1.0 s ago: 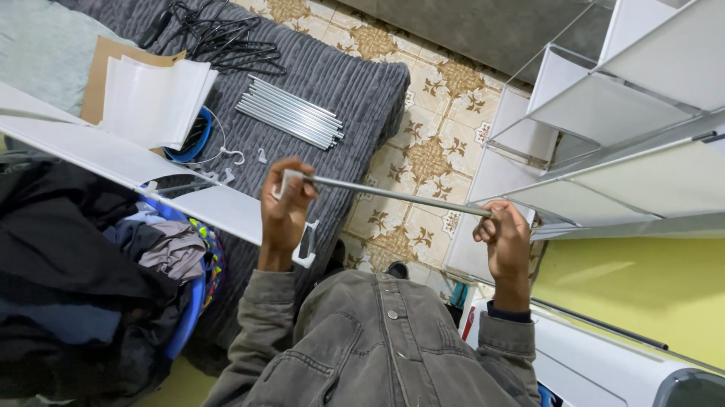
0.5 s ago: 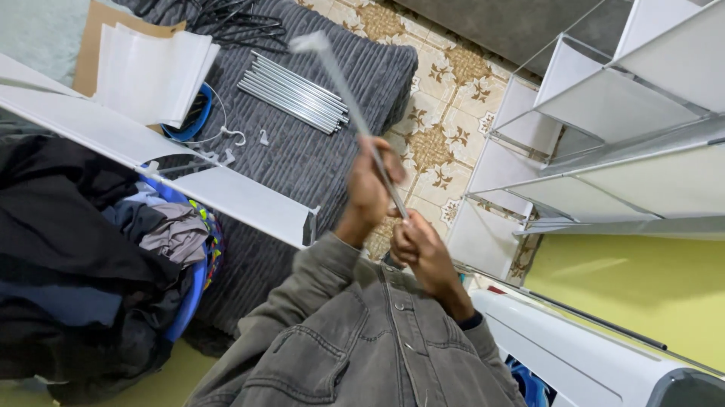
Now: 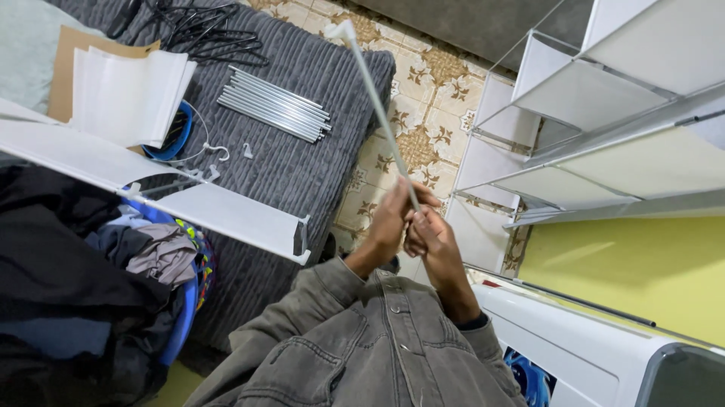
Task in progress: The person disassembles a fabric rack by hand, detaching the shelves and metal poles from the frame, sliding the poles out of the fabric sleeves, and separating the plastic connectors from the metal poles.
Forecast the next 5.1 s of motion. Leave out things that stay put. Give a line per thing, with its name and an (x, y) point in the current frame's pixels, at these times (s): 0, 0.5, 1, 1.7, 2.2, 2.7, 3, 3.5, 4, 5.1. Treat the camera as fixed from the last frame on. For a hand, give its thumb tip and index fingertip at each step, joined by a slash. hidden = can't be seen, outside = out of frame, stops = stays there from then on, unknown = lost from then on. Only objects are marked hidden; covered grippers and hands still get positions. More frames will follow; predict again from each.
metal pole: (384, 122) (374, 131) (376, 149) (359, 150) (374, 151) (359, 163) (374, 159) (384, 137) (351, 148) (372, 179)
white plastic connector: (341, 31) (334, 47) (348, 50) (319, 62) (337, 55) (310, 85) (325, 83) (344, 57) (320, 94) (356, 145)
left hand: (399, 178)/(425, 195) (387, 178)/(406, 194) (378, 171)/(388, 193) (363, 172)/(378, 189) (379, 174)/(392, 193) (366, 179)/(381, 194) (387, 179)/(403, 189) (403, 186)/(419, 202) (368, 183)/(382, 194) (377, 191)/(387, 203)
right hand: (419, 213)/(407, 219) (411, 219)/(403, 227) (378, 257)/(395, 239) (375, 250)/(395, 231) (379, 262)/(403, 245) (386, 254)/(406, 251) (422, 227)/(417, 248) (425, 218)/(408, 220) (389, 217)/(383, 229) (389, 226)/(395, 227)

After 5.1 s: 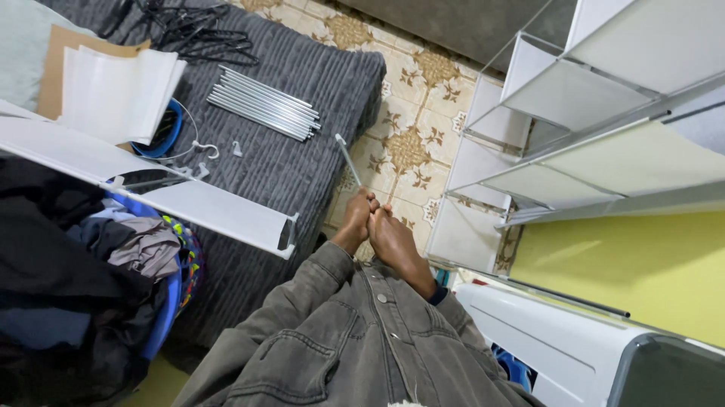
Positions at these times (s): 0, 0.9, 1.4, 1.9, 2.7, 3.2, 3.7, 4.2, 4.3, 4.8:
metal pole: (356, 174) (341, 100) (378, 193) (355, 198) (345, 140) (332, 148) (346, 159) (350, 161) (348, 162) (221, 149)
white plastic connector: (340, 140) outside (465, 197) (431, 215) (389, 210) (381, 213) (374, 216) (376, 215) (374, 214) (389, 222)
left hand: (362, 187)/(372, 198) (356, 176)/(362, 184) (310, 194)/(310, 188) (296, 182)/(295, 162) (361, 169)/(389, 174) (342, 166)/(356, 175) (355, 169)/(362, 177) (357, 169)/(365, 177) (355, 171)/(363, 177) (244, 160)/(254, 167)
right hand: (371, 219)/(378, 221) (389, 208)/(374, 205) (485, 177)/(441, 170) (435, 209)/(416, 208) (386, 205)/(384, 220) (366, 212)/(370, 222) (368, 217)/(376, 230) (372, 222)/(380, 234) (371, 220)/(379, 234) (386, 232)/(390, 247)

